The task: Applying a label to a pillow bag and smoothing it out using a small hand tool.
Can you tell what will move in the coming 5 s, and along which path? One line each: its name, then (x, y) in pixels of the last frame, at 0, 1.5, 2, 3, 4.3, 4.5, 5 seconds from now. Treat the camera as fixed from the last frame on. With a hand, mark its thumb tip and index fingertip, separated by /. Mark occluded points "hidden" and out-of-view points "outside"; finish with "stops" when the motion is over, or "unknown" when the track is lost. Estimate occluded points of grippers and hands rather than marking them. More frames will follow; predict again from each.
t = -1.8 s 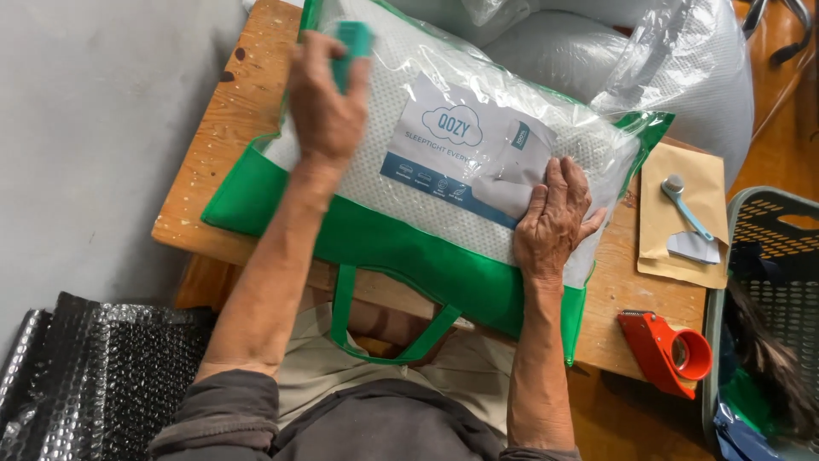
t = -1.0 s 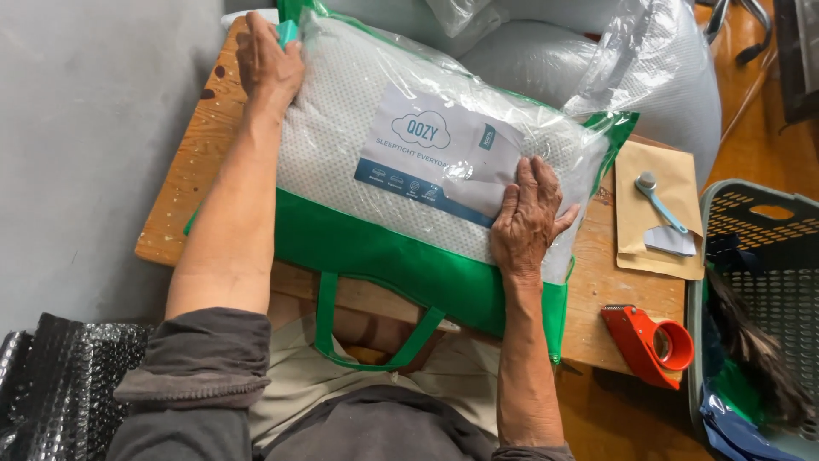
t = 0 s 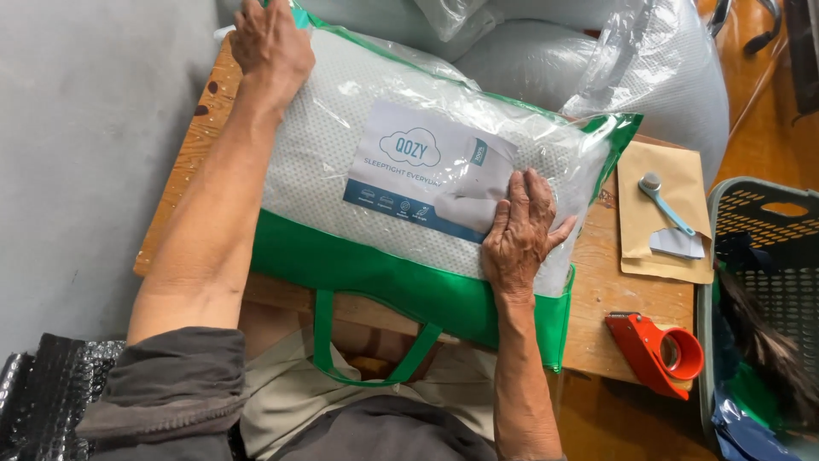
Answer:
small teal scrub brush: (298, 15) (274, 13) (290, 38) outside (290, 17) (269, 14) (481, 180)
left hand: (314, 29)/(295, 0) (278, 27)/(257, 14) (288, 45)/(271, 33) (432, 9)/outside (295, 31)/(275, 18) (266, 21)/(254, 23) (477, 187)/(477, 181)

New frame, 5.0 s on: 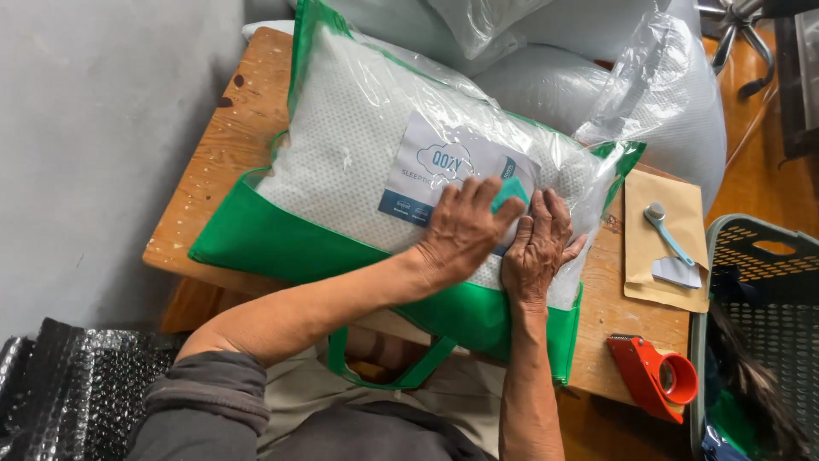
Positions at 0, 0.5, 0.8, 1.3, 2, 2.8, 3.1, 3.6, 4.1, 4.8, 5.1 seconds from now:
small teal scrub brush: (509, 196) (302, 54) (445, 152) (284, 121) (429, 235) (348, 259) (364, 301) (439, 317) (524, 303) (425, 310) (503, 279)
pillow in green and clear bag: (420, 209) (424, 208) (420, 207) (422, 208) (431, 204) (419, 211) (419, 203) (418, 203) (427, 193) (436, 195) (441, 192)
left hand: (504, 202)/(506, 197) (302, 64)/(284, 56) (435, 160)/(426, 148) (283, 118)/(266, 115) (438, 256)/(420, 202) (340, 116)/(402, 132) (385, 152)/(405, 126) (407, 169)/(405, 121) (415, 194)/(401, 122) (466, 188)/(457, 127) unknown
right hand: (525, 216)/(535, 192) (526, 216)/(532, 190) (524, 216)/(535, 192) (522, 214)/(532, 193) (436, 254)/(451, 202) (394, 259)/(366, 246) (392, 294)/(383, 295) (460, 342)/(466, 314) (511, 319)/(554, 303) (445, 329)/(434, 294) (498, 301)/(526, 277)

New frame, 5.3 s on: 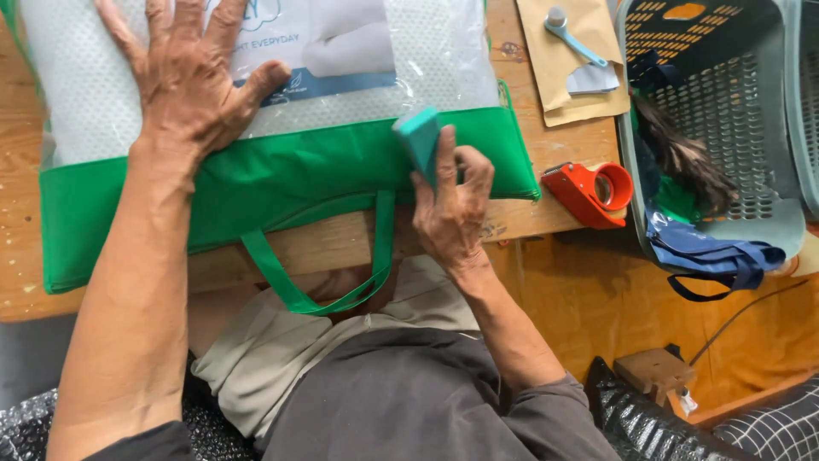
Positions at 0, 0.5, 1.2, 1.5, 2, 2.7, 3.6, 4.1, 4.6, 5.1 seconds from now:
small teal scrub brush: (421, 143) (515, 134) outside outside outside outside (269, 177) (343, 180) (231, 249) (268, 290)
pillow in green and clear bag: (275, 87) (277, 99) (266, 114) (270, 110) (269, 112) (272, 94) (267, 94) (263, 111) (271, 106) (260, 113)
left hand: (291, 68)/outside (295, 105)/(255, 4) (323, 178)/(266, 93) (328, 176)/(275, 92) (317, 169)/(264, 95) (286, 101)/(254, 20) (230, 46)/outside (235, 245)/(193, 243) (256, 262)/(251, 253) (202, 301)/(257, 251)
right hand: (421, 171)/(454, 136) (501, 158)/(545, 123) outside outside outside outside (331, 175)/(286, 158) (361, 205)/(355, 167) (266, 264)/(238, 238) (299, 303)/(268, 281)

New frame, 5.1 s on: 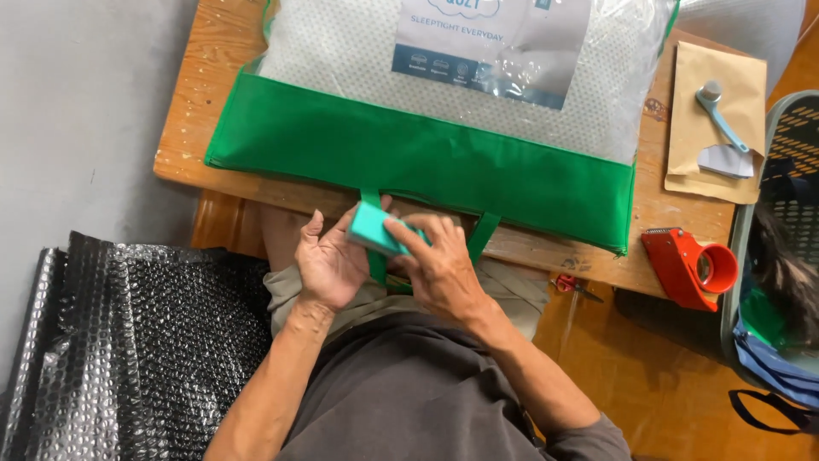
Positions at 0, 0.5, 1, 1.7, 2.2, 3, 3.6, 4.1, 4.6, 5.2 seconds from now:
small teal scrub brush: (380, 230) (385, 234) (401, 206) (413, 192) (396, 195) (452, 226) (418, 207) (441, 243) (432, 277) (495, 225)
pillow in green and clear bag: (442, 79) (449, 84) (451, 82) (465, 70) (462, 69) (462, 70) (468, 70) (471, 72) (452, 103) (447, 107)
left hand: (319, 219)/(373, 197) (308, 210)/(384, 182) (345, 164)/(387, 128) (342, 134)/(388, 90) (344, 156)/(396, 140) (364, 163)/(385, 128) (366, 183)/(390, 149) (356, 199)/(372, 162) (388, 292)/(378, 287) (385, 307)/(375, 306)
right hand: (398, 253)/(386, 222) (398, 261)/(390, 228) (411, 238)/(410, 189) (408, 229)/(426, 172) (396, 227)/(408, 178) (459, 251)/(458, 202) (411, 240)/(428, 197) (440, 272)/(449, 231) (429, 302)/(444, 264) (497, 250)/(509, 219)

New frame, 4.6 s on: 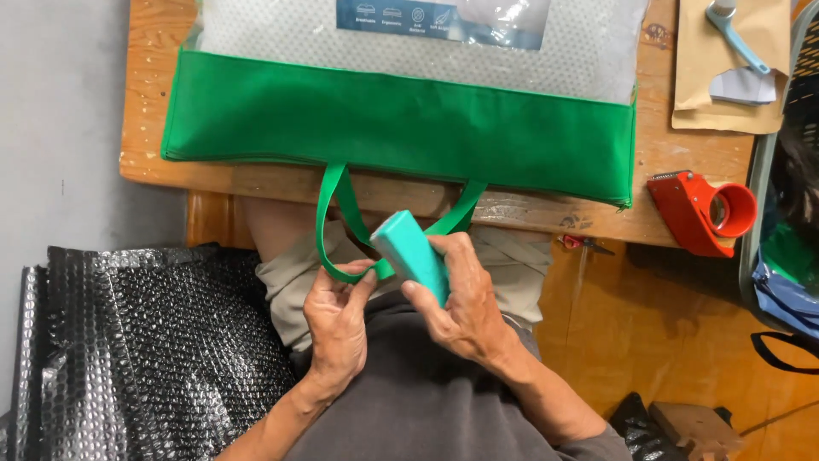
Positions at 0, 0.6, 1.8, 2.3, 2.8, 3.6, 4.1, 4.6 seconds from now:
small teal scrub brush: (411, 255) (481, 189) (572, 99) (494, 114) (448, 114) (445, 153) (495, 122) (545, 55)
pillow in green and clear bag: (409, 58) (403, 62) (437, 14) (431, 11) (420, 9) outside outside outside
left hand: (372, 273)/(361, 269) (371, 289)/(360, 289) outside/(412, 5) (407, 5)/outside outside (398, 123)/(406, 140) (456, 115)/(483, 78) outside
right hand: (410, 281)/(424, 239) (486, 216)/(493, 181) (555, 123)/(606, 88) (492, 141)/(534, 92) (496, 133)/(460, 92) (428, 193)/(469, 139) (477, 151)/(520, 105) (523, 92)/(589, 32)

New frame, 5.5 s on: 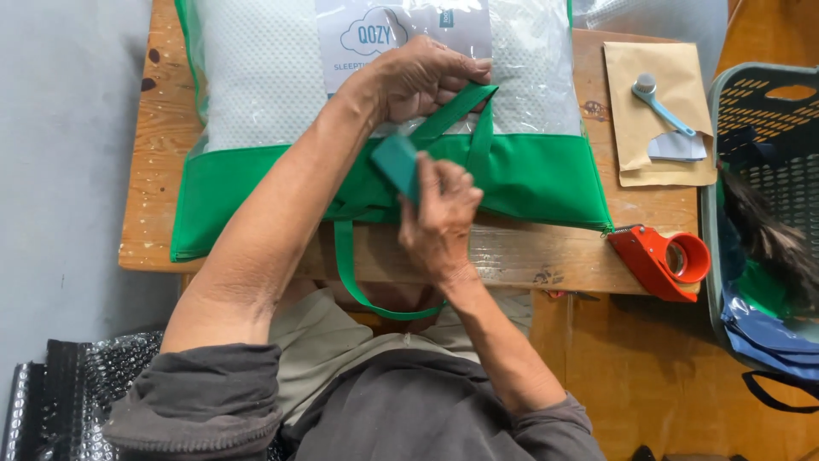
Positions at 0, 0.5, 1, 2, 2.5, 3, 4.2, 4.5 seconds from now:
small teal scrub brush: (398, 166) (351, 200) (480, 239) (454, 275) (511, 253) (460, 272) (414, 284) (458, 256)
pillow in green and clear bag: (390, 92) (389, 95) (401, 110) (380, 93) (410, 136) (400, 140) (397, 145) (392, 151)
left hand: (493, 66)/(488, 81) (482, 45)/(485, 84) (485, 168)/(493, 149) (403, 245)/(342, 215) (426, 284)/(420, 289) (413, 283)/(412, 282) (403, 291)/(412, 271) (388, 320)/(398, 289)
right hand: (405, 193)/(426, 154) (368, 220)/(371, 188) (470, 274)/(496, 235) (443, 287)/(467, 269) (492, 281)/(526, 244) (456, 298)/(466, 274) (423, 299)/(423, 281) (452, 276)/(469, 252)

